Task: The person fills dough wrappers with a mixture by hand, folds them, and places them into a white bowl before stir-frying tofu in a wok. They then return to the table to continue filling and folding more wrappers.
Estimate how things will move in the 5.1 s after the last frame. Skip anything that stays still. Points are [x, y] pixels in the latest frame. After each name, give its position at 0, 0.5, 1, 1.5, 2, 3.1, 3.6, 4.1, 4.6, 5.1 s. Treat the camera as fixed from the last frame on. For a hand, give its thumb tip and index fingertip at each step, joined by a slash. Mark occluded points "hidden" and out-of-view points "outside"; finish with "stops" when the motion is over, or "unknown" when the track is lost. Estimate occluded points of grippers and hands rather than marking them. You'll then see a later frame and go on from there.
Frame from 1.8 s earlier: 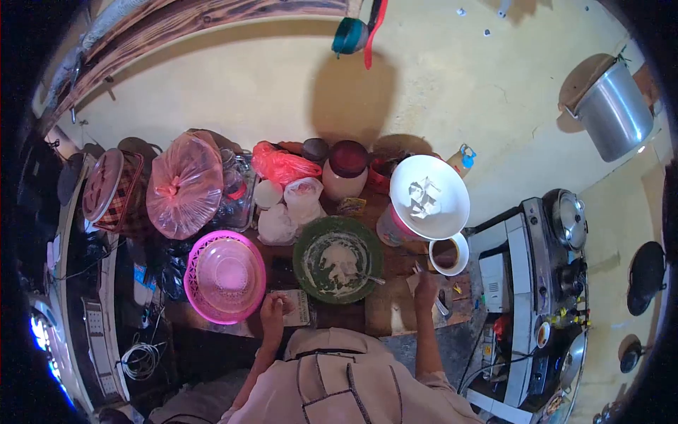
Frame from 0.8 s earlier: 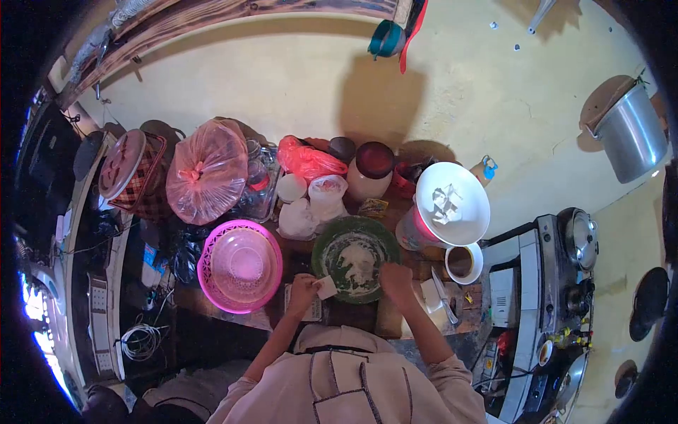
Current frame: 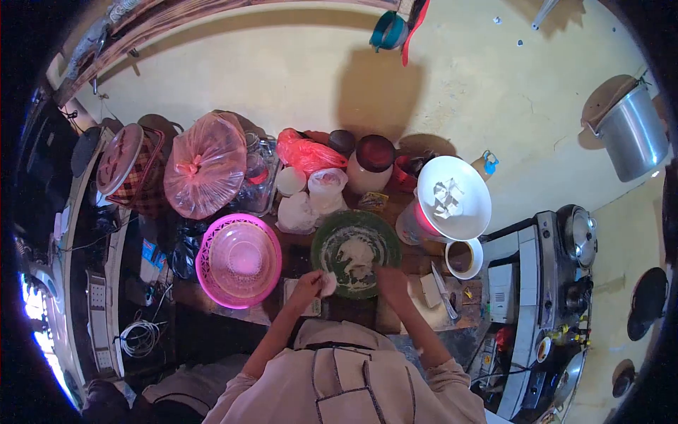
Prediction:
square dough wrapper: [328, 283] [338, 291] [338, 292] [337, 291] [325, 281] [346, 267] [346, 265] [347, 271] [352, 267] [350, 261]
metal spoon: [370, 272] [372, 273] [368, 276] [368, 272] [376, 267] [375, 274] [379, 270] [368, 234] stops
left hand: [327, 279]/[330, 282] [331, 287]/[331, 284] [332, 286]/[332, 284] [330, 286]/[330, 283] [317, 277]/[319, 274] [336, 258]/[347, 260] [335, 258]/[346, 257] [343, 263]/[356, 260] [354, 267]/[350, 242] [343, 260]/[343, 251]
right hand: [379, 274]/[379, 268] [383, 275]/[379, 267] [378, 286]/[377, 277] [378, 278]/[376, 271] [394, 273]/[391, 273] [390, 285]/[388, 281] [400, 279]/[405, 275] [361, 276]/[362, 268] [356, 270]/[361, 259] [355, 273]/[360, 260]

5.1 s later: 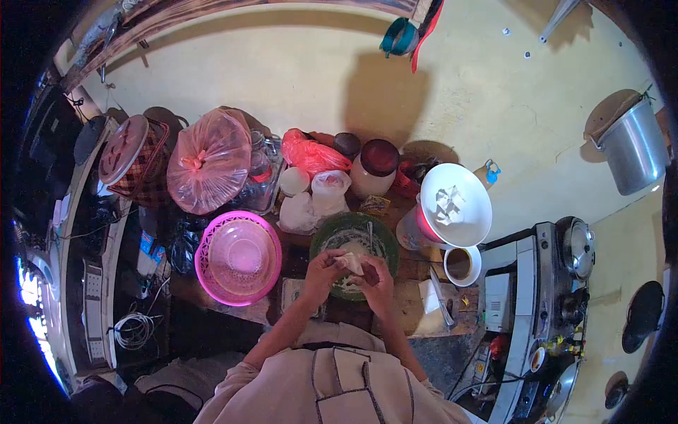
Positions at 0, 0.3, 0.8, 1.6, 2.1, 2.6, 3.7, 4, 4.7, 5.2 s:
left hand: [344, 262]/[344, 253] [341, 259]/[346, 252] [342, 260]/[349, 256] [350, 266]/[348, 254] [351, 271]/[349, 265] [348, 271]/[345, 268] [347, 268]/[346, 260] stops
right hand: [355, 275]/[361, 262] [361, 276]/[365, 269] [358, 277]/[365, 266] [364, 275]/[367, 267] [366, 276]/[367, 269] [362, 272]/[365, 263] [367, 271]/[368, 265] [363, 274]/[363, 269] [368, 271]/[368, 261] [363, 267]/[366, 257]

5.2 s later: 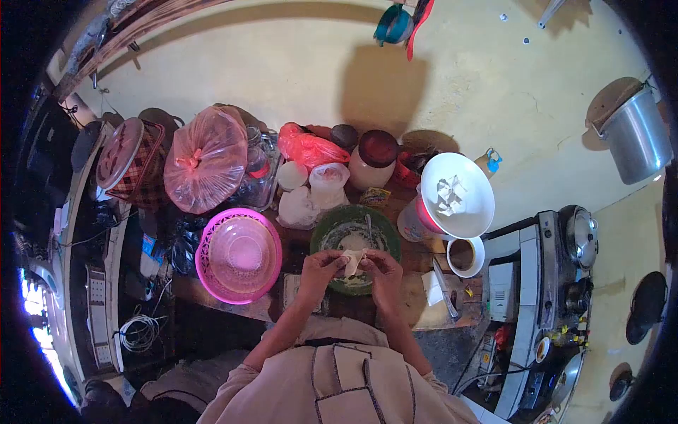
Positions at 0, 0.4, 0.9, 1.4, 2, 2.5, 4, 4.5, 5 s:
square dough wrapper: [353, 260] [359, 250] [355, 259] [363, 256] [471, 213] [459, 207] stops
left hand: [344, 258]/[346, 257] [346, 250]/[351, 241] [350, 258]/[353, 250] [355, 259]/[359, 248] [342, 236]/[372, 236] [307, 256]/[326, 260] [323, 277]/[325, 275] [324, 279]/[327, 276] [329, 282]/[333, 280]
right hand: [364, 261]/[366, 251] [370, 262]/[374, 257] [375, 272]/[371, 265] [376, 265]/[379, 257] [479, 224]/[481, 221] [481, 207]/[481, 204] [434, 285]/[433, 271] [432, 284]/[433, 274] [426, 280]/[428, 277]

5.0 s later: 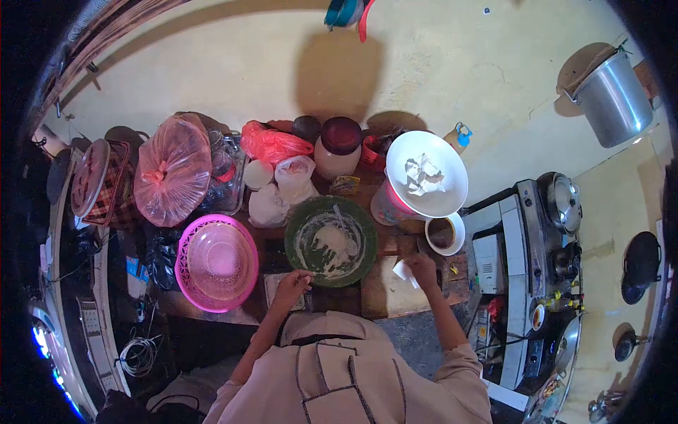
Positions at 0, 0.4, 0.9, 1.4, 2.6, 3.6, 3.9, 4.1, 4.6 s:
metal spoon: [339, 217] [339, 217] [335, 220] [344, 254] [321, 242] [339, 239] [335, 239] [331, 240] [332, 247]
square dough wrapper: [403, 270] [368, 274] [306, 269] [309, 269] [289, 252] [306, 245] [293, 241] [309, 244] [309, 247]
left hand: [307, 278]/[311, 275] [327, 283]/[326, 275] [303, 270]/[301, 270] [308, 268]/[306, 270] [286, 251]/[279, 250] [303, 242]/[302, 237] [290, 237]/[291, 233] [303, 240]/[309, 238] [304, 243]/[311, 241]
right hand: [408, 263]/[409, 259] [379, 269]/[379, 265] [334, 224]/[340, 220] [349, 255]/[351, 253] [331, 250]/[330, 245] [362, 244]/[351, 241] [363, 245]/[350, 242] [360, 246]/[349, 243] [355, 254]/[346, 248]

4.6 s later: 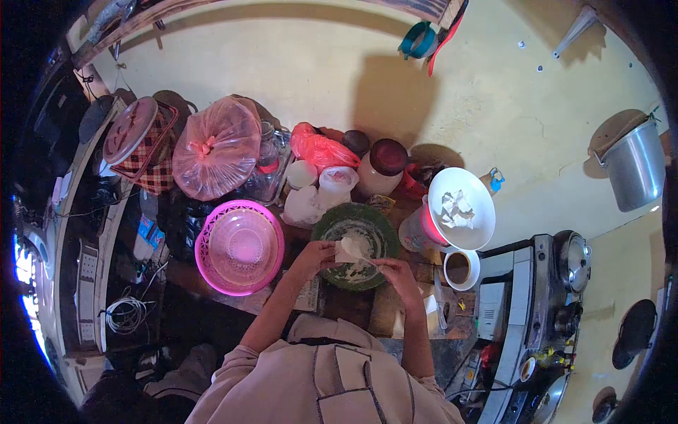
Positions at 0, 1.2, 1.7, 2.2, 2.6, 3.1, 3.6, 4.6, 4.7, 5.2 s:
metal spoon: [363, 257] [369, 266] [370, 264] [371, 258] [361, 258] [368, 272] [368, 256] [384, 240] [387, 238] [369, 266]
right hand: [381, 268]/[374, 262] [388, 279]/[380, 268] [387, 275]/[382, 267] [393, 274]/[387, 264] [377, 282]/[369, 267] [382, 290]/[377, 277] [387, 278]/[379, 263] [402, 267]/[399, 252] [405, 267]/[402, 253] [374, 266]/[375, 257]

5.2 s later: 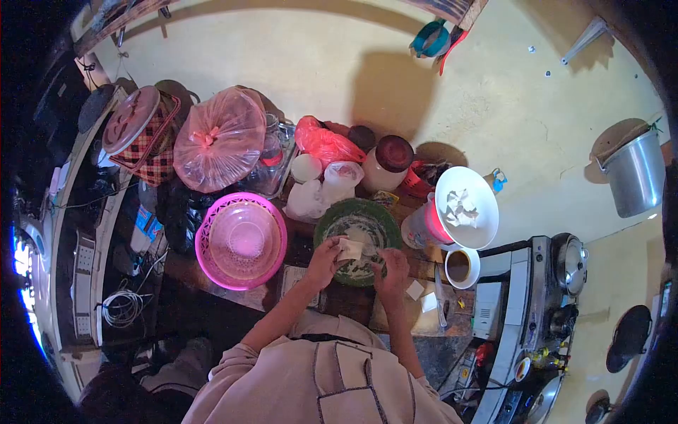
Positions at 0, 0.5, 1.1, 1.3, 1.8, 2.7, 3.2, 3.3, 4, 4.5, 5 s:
metal spoon: [374, 262] hidden hidden hidden hidden [392, 261] stops
square dough wrapper: [350, 249] [355, 254] [357, 244] [358, 244] [360, 243] [358, 246] [365, 249] [367, 249] [461, 206] [452, 209] [452, 209]
left hand: [338, 246]/[346, 239] [347, 252]/[353, 248] [350, 251]/[350, 236] [353, 253]/[353, 238] [355, 254]/[355, 240] [349, 247]/[354, 246] [358, 255]/[358, 246] [361, 253]/[362, 242] [295, 263]/[304, 260] [309, 284]/[312, 279] [347, 301]/[343, 302]
right hand: [379, 262]/[380, 254] [368, 264]/[368, 259] [368, 256]/[370, 251] [368, 256]/[370, 251] [370, 255]/[371, 250] [370, 261]/[372, 256] [373, 258]/[378, 246] [375, 258]/[379, 245] [465, 213]/[466, 202] [473, 222]/[474, 214] [416, 326]/[417, 329]

